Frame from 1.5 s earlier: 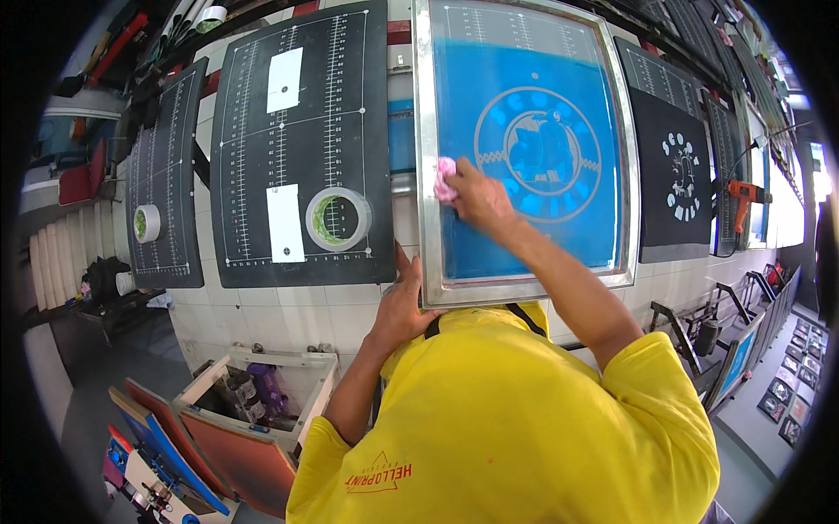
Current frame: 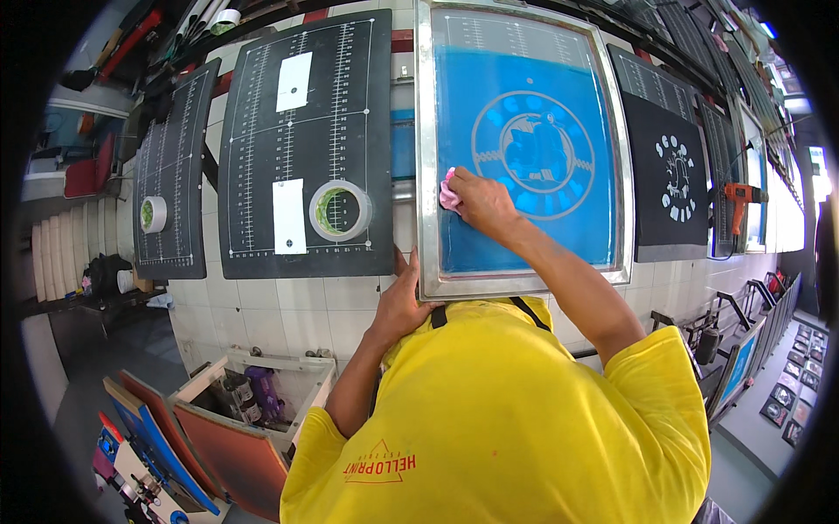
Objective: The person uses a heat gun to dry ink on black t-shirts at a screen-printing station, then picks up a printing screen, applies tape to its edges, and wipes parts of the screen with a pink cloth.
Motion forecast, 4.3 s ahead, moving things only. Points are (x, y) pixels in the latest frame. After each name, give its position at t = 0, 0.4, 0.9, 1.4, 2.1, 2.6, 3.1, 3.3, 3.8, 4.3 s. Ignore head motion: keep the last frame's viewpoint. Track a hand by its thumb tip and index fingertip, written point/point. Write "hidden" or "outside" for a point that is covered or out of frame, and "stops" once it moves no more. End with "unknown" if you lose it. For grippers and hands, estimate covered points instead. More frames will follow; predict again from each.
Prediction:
pink cloth: (450, 191) (449, 201) (475, 270) (442, 273) (605, 257) (602, 227) (590, 145) (584, 114) (570, 70) (538, 92)
left hand: (445, 305)/(412, 246) (441, 303)/(411, 245) (440, 306)/(410, 246) (436, 303)/(406, 249) (440, 300)/(408, 249) (426, 299)/(398, 247) (411, 305)/(391, 255) (412, 303)/(391, 254) (419, 305)/(391, 257) (421, 300)/(383, 250)
right hand: (457, 202)/(451, 190) (455, 222)/(451, 211) (500, 276)/(482, 277) (472, 280)/(457, 277) (612, 271)/(601, 264) (607, 241)/(603, 228) (602, 156)/(594, 148) (595, 121)/(591, 118) (582, 75)/(582, 74) (562, 88)/(557, 77)

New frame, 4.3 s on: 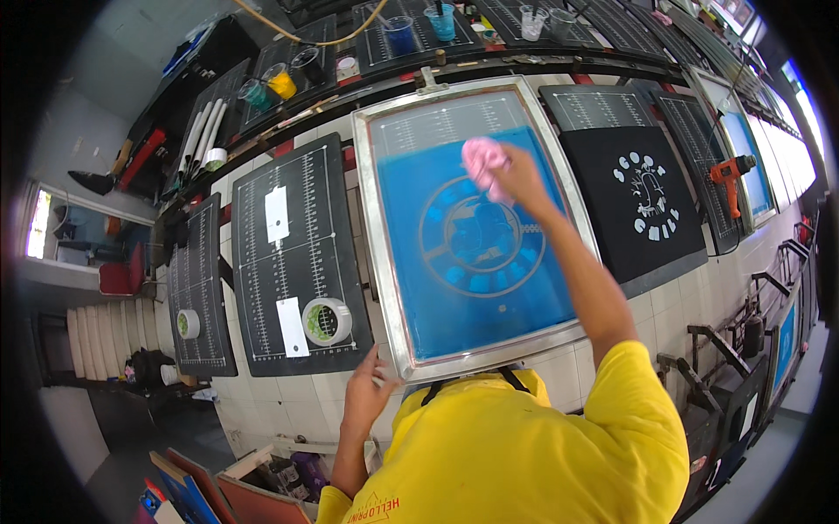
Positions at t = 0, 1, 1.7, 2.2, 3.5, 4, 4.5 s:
pink cloth: (485, 166) (197, 318) stops
clear tape roll with green core: (325, 321) (325, 321) (359, 337) (373, 349) (382, 349) (306, 301) (200, 271)
left hand: (404, 382)/(369, 344) (338, 350)/(327, 324) (363, 362)/(360, 352) (381, 375)/(374, 363) (401, 376)/(392, 359) (323, 317)/(315, 306) (217, 275)/(211, 272)
right hand: (486, 164)/(483, 153) (400, 336)/(396, 326) (401, 367)/(386, 349) (399, 365)/(390, 336) (418, 353)/(409, 330) (395, 366)/(385, 355) (357, 356)/(349, 345)

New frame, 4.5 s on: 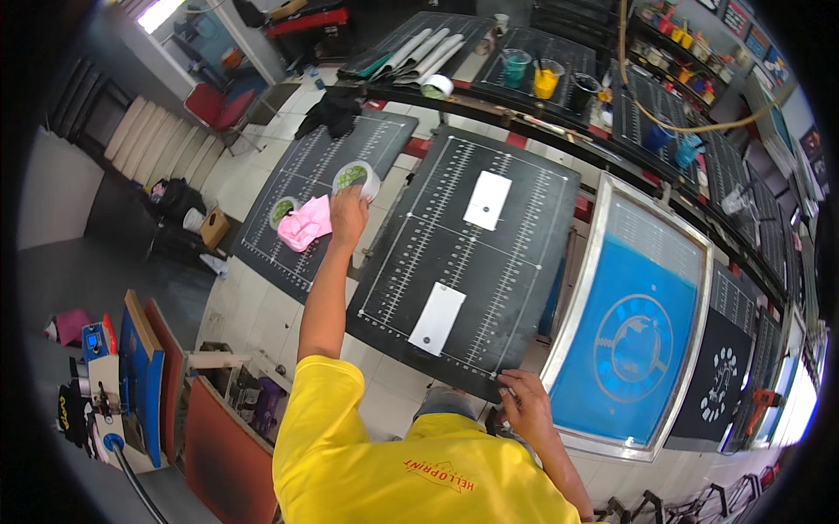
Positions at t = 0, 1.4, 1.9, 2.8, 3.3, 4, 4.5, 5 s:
clear tape roll with green core: (355, 182) (337, 184) stops
clear tape roll with green core: (283, 212) (367, 287) (551, 404) (583, 432) (603, 458) (613, 430) (614, 434) (606, 435)
left hand: (366, 199)/(361, 190) (364, 317)/(364, 306) (524, 424)/(531, 415) (566, 432)/(566, 426) (609, 451)/(614, 429) (598, 468)/(616, 458) (605, 464)/(613, 449) (584, 459)/(588, 447)
right hand: (504, 393)/(503, 380) (496, 387)/(494, 368) (569, 427)/(580, 407) (575, 462)/(582, 452) (617, 434)/(613, 429) (641, 399)/(621, 392) (631, 401)/(613, 401) (613, 451)/(635, 431)

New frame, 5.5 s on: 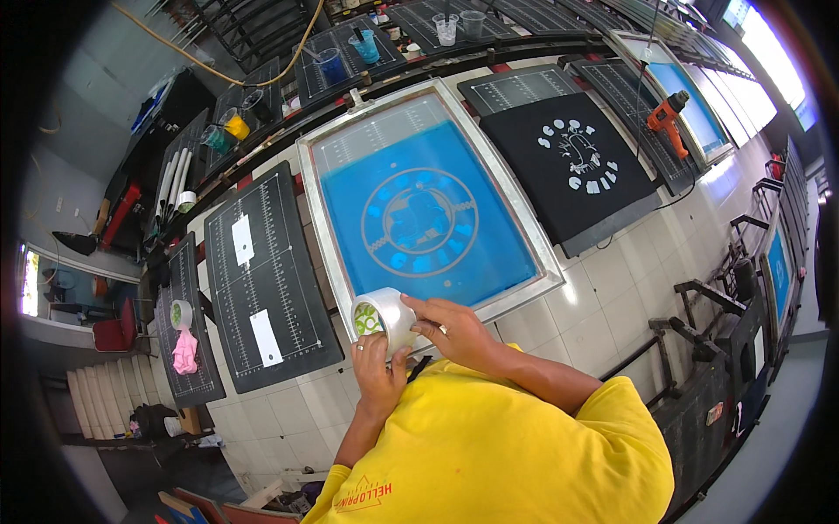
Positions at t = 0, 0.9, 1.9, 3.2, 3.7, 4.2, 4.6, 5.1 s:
clear tape roll with green core: (383, 321) (390, 331) (421, 330) (315, 361) (279, 460) (220, 299) (229, 327) (233, 336)
strip of clear tape: hidden hidden hidden (518, 277) (635, 451) (752, 340) (753, 337) (753, 360)
left hand: (406, 347)/(392, 338) (421, 355)/(408, 345) (437, 365)/(421, 349) (370, 392)/(330, 379) (309, 521)/outside (204, 321)/(208, 315) (237, 328)/(230, 328) (315, 325)/(285, 293)
right hand: (416, 331)/(405, 305) (424, 331)/(421, 316) (457, 335)/(460, 325) (674, 201)/(673, 196) unknown

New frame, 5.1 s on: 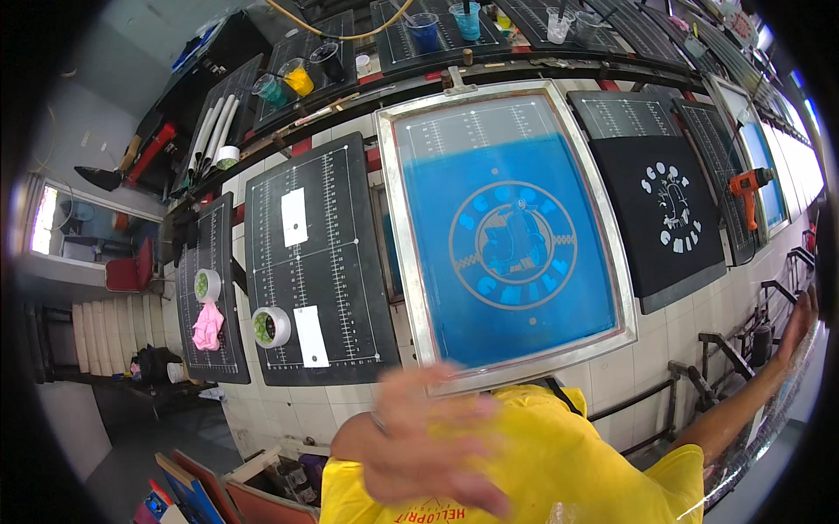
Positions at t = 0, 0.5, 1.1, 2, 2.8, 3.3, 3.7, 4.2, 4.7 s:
strip of clear tape: (754, 445) (737, 403) (486, 149) (484, 155) (484, 154) (484, 153) (484, 151) (479, 153) (475, 157)
left hand: (485, 455)/(449, 420) (527, 438)/(507, 428) (400, 168)/(387, 178) (406, 169)/(394, 175) stops
right hand: (819, 309)/(820, 289) (811, 291)/(809, 267) (576, 129)/(598, 125) (560, 138)/(587, 130) (559, 141)/(584, 130) (557, 142)/(584, 131) (560, 137)/(584, 122) (539, 151)/(552, 132) (496, 156)/(516, 136)

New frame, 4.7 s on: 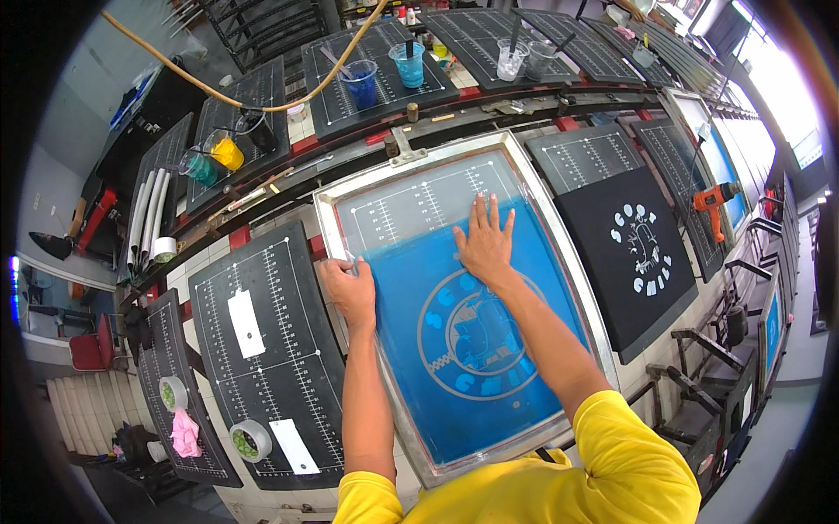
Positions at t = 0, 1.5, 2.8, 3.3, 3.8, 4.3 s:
strip of clear tape: (431, 236) (433, 229) (455, 225) (442, 226) stops
left hand: (359, 260)/(347, 267) (341, 263)/(341, 265) (366, 261)/(362, 255) (348, 282)/(325, 263) (371, 396)/(374, 398) (368, 391)/(371, 396)
right hand: (455, 230)/(473, 202) (386, 272)/(379, 249) (564, 185)/(554, 184) (604, 303)/(602, 292) (600, 328)/(598, 324) (597, 324)/(595, 324)

